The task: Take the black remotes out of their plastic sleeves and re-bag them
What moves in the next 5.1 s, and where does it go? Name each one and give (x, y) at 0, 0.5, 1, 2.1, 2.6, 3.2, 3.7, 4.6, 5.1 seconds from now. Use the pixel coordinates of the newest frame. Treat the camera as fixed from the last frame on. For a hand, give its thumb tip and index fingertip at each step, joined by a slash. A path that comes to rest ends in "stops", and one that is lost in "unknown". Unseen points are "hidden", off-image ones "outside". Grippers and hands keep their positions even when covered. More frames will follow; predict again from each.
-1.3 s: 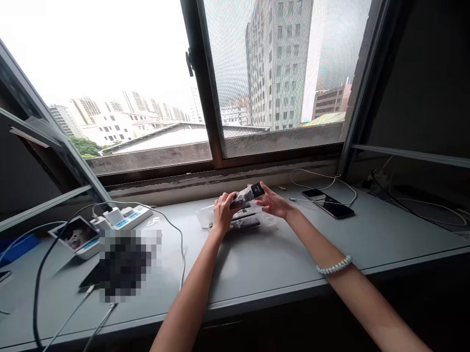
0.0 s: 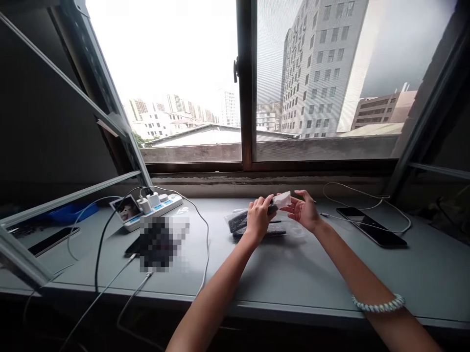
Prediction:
black remote in clear plastic sleeve: (253, 217) (253, 219) (275, 209) (270, 206) (280, 201) (274, 199) (277, 201) (265, 205) (264, 204)
left hand: (274, 211)/(274, 196) (274, 219)/(273, 202) (275, 216)/(275, 198) (265, 214)/(253, 198) (271, 220)/(258, 204) (270, 219)/(256, 206) (275, 220)/(259, 205) (264, 211)/(256, 206) (249, 197)/(251, 192)
right hand: (292, 193)/(279, 198) (274, 207)/(278, 216) (289, 198)/(287, 203) (284, 203)/(286, 203) (301, 196)/(303, 193) (294, 198)/(296, 195) (296, 202)/(299, 195) (278, 209)/(275, 203) (280, 206)/(278, 207)

